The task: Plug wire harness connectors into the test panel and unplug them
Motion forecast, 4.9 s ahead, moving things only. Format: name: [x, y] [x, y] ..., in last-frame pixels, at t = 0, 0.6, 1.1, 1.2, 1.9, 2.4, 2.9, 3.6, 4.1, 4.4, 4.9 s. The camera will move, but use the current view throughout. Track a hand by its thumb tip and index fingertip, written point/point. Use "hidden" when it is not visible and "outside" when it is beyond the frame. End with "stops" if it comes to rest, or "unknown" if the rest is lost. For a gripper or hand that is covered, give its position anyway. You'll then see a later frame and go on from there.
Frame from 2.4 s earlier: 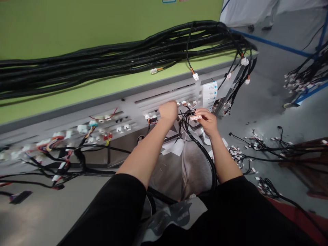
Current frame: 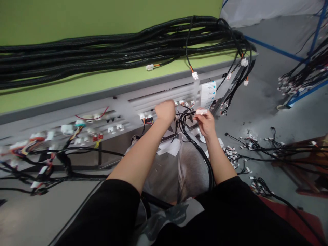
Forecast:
right hand: [198, 114]/[199, 111] [192, 104]/[192, 104] [191, 103]/[192, 104] [191, 102]/[192, 104] [191, 101]/[192, 108] [195, 115]/[194, 112] [196, 111]/[193, 112] [192, 101]/[192, 108] [181, 108]/[183, 109] [187, 118]/[184, 119] [187, 122]/[184, 122]

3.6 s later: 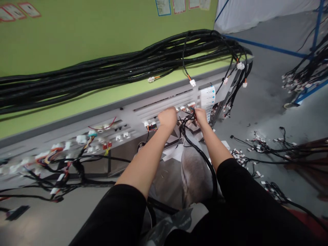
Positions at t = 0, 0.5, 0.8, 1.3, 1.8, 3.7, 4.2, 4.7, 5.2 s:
black wire harness with white connectors: [162, 206] [163, 205] [163, 206] [164, 207] [163, 207] [164, 185] [163, 180] [162, 183] [156, 180]
left hand: [173, 111]/[172, 112] [173, 111]/[173, 112] [173, 111]/[173, 112] [172, 111]/[173, 112] [172, 111]/[173, 112] [157, 147]/[159, 139] [58, 229]/[72, 211] [88, 216]/[98, 203] [81, 215]/[92, 203]
right hand: [192, 105]/[193, 112] [181, 113]/[183, 114] [187, 122]/[185, 123] [188, 126]/[185, 126] [187, 127]/[184, 127] [184, 109]/[186, 115] [175, 121]/[178, 120] [153, 130]/[154, 136] [152, 125]/[152, 130]

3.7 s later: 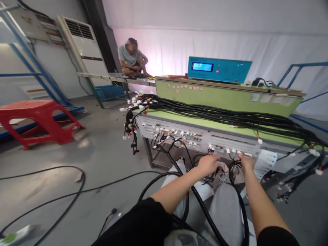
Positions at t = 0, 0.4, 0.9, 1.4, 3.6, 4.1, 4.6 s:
black wire harness with white connectors: [197, 198] [195, 195] [195, 196] [192, 189] [188, 183] stops
left hand: [218, 162]/[220, 160] [164, 163]/[165, 161] [169, 169]/[171, 168] [167, 166]/[169, 165] unknown
right hand: [240, 154]/[239, 159] [230, 158]/[231, 158] [211, 153]/[210, 157] [213, 149]/[211, 152] [209, 155]/[207, 159] [207, 155]/[205, 160] [205, 154]/[205, 160]

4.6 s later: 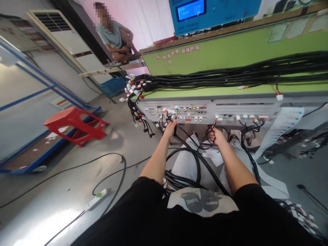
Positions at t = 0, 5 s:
right hand: [211, 126]/[212, 132] [202, 132]/[202, 137]

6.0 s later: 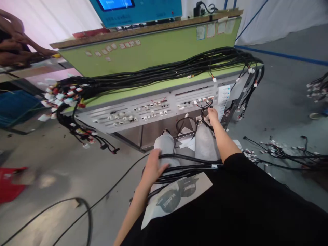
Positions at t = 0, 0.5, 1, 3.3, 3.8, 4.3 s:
black wire harness with white connectors: [187, 159] [192, 165] [197, 165] [213, 156] [209, 159] [211, 155]
long white strip of blue-dotted labels: [222, 103] [222, 103] [222, 103] [222, 103] [222, 108] [222, 112]
left hand: [162, 162]/[158, 150] [167, 162]/[169, 149] [209, 132]/[208, 136] [198, 154]/[195, 157] [198, 155]/[194, 161] [197, 153]/[196, 153]
right hand: [203, 108]/[204, 111] [207, 112]/[208, 114] [207, 122]/[208, 124] unknown

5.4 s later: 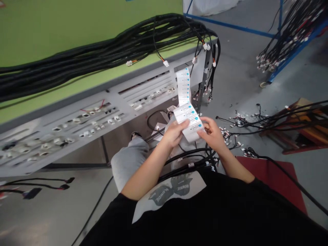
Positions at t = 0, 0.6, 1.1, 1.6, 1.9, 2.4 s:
black wire harness with white connectors: [190, 159] [190, 159] [190, 159] [180, 165] [174, 170] [173, 171]
long white strip of blue-dotted labels: [186, 109] [183, 111] [185, 107] [182, 97] stops
small white adhesive label: hidden hidden [210, 125] [188, 153] [174, 158] [169, 157]
left hand: [191, 121]/[192, 117] [192, 128]/[193, 123] [189, 116]/[194, 117] [173, 163]/[175, 158] [171, 165]/[176, 159] [169, 166]/[170, 168]
right hand: [197, 133]/[199, 120] [197, 133]/[196, 128] [219, 125]/[215, 122] [191, 147]/[191, 145] [173, 152]/[171, 153] [167, 151]/[165, 153]

